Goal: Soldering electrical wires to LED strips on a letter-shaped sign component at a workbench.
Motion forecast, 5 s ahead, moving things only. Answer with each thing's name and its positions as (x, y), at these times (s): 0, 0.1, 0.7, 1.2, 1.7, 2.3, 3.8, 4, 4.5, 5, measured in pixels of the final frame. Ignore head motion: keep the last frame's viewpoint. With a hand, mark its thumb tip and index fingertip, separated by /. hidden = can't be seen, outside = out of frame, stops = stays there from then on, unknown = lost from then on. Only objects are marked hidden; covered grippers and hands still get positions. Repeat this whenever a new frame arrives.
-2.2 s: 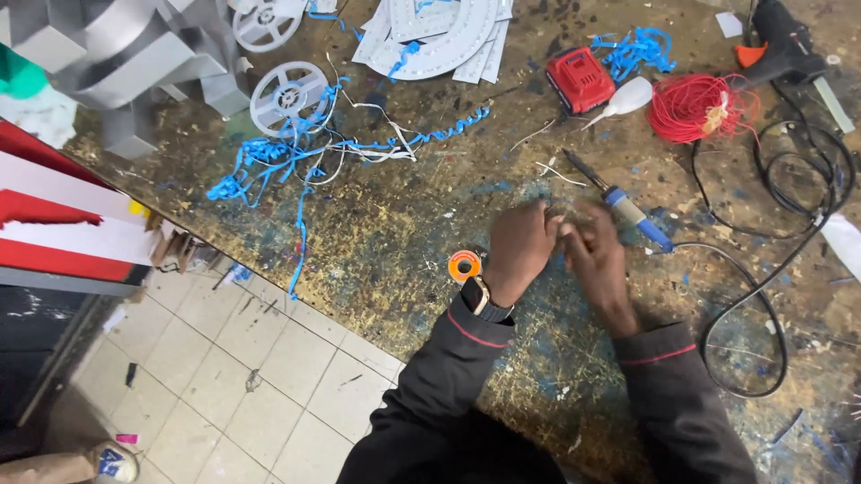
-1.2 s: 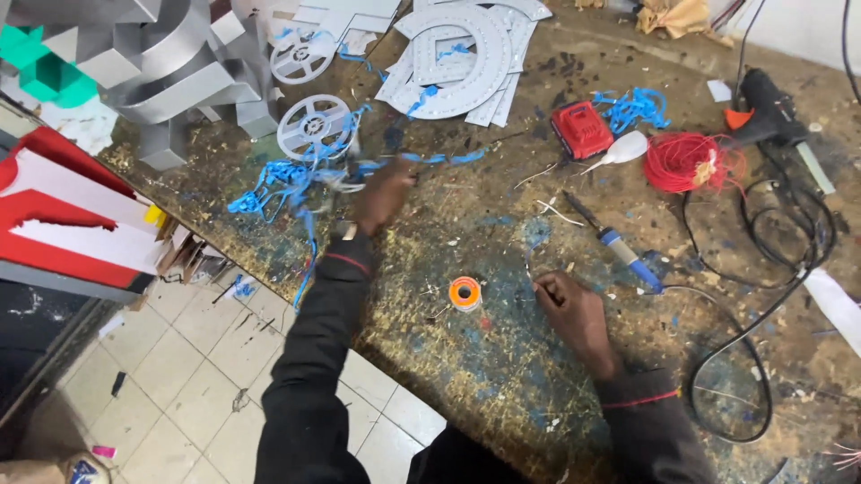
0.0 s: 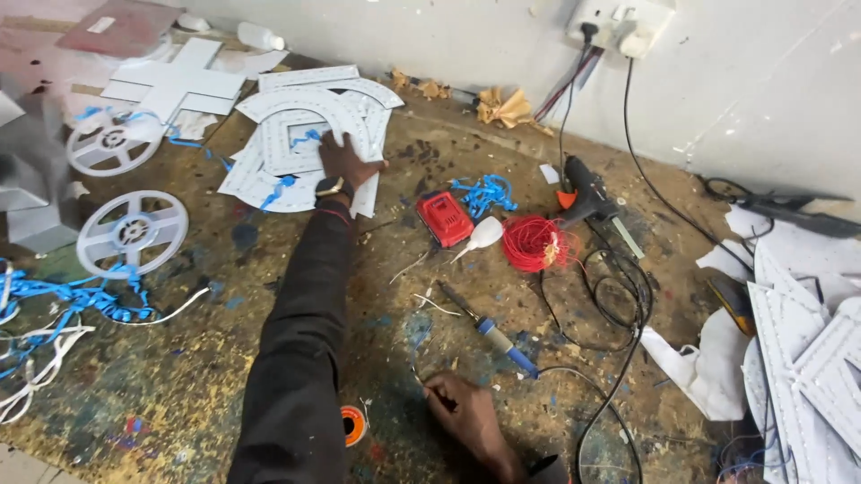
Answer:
white C-shaped LED letter: (330, 110) (335, 112) (331, 134) (315, 173) (303, 214) (304, 256) (453, 457) (458, 435) stops
stack of white LED letters with blue scraps: (307, 141) (309, 144) (304, 167) (282, 211) (270, 265) (286, 303) (293, 346) stops
blue-handled soldering iron: (490, 331) (490, 331) (490, 331) (490, 331) (490, 331) (490, 331) (720, 395) (682, 397) stops
left hand: (391, 164)/(344, 129) (388, 167)/(349, 133) (385, 187)/(343, 150) (364, 228)/(324, 192) (365, 271)/(320, 236) (321, 332)/(277, 261) outside outside outside outside
right hand: (427, 391)/(427, 390) (425, 393)/(427, 392) (426, 389)/(431, 393) (429, 392)/(432, 389) (430, 389)/(432, 389) (464, 357)/(473, 361) (707, 381)/(712, 376) (662, 379)/(676, 377) (648, 376)/(658, 384) (648, 382)/(656, 375)

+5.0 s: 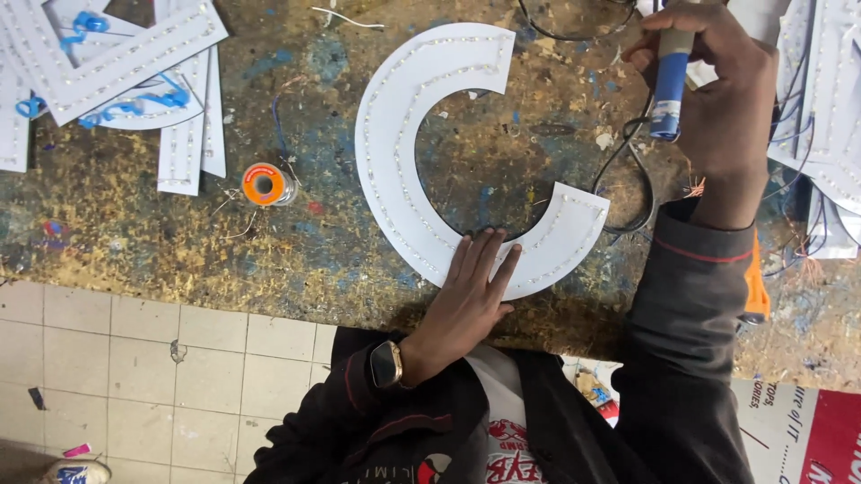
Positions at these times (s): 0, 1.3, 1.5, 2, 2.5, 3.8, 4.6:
white C-shaped LED letter: (386, 168) (410, 195) (404, 175) (404, 162) (397, 146) (412, 53) (412, 53)
blue-handled soldering iron: (674, 54) outside (448, 7) (439, 8) (444, 2) stops
left hand: (512, 306)/(521, 249) (425, 322)/(475, 309) (421, 319)/(469, 304) (430, 325)/(476, 286) (457, 319)/(474, 285) (588, 354)/(616, 328) (638, 405)/(662, 394)
right hand: (637, 43)/(649, 24) outside (498, 11)/outside (495, 32)/outside (516, 181)/(512, 159) (672, 367)/(631, 343) (664, 372)/(635, 353)

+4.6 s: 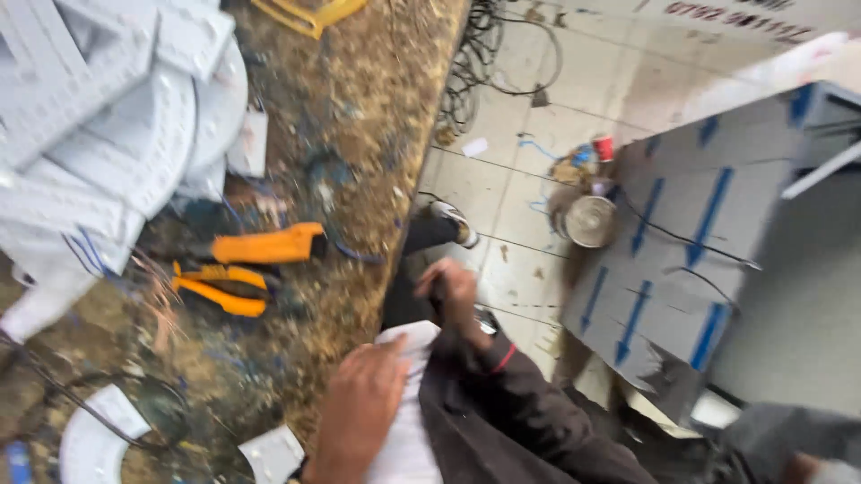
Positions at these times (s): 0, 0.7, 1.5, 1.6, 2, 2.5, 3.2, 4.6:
long black cable: hidden outside outside outside outside outside outside (226, 481)
left hand: (413, 371)/(409, 339) (469, 106)/(480, 85) (468, 83)/(464, 87) (467, 92)/(463, 94) (383, 66)/(377, 28) (180, 294)/(209, 275) outside/(80, 457) outside
right hand: (437, 265)/(421, 283) (451, 166)/(449, 168) outside outside outside outside outside outside

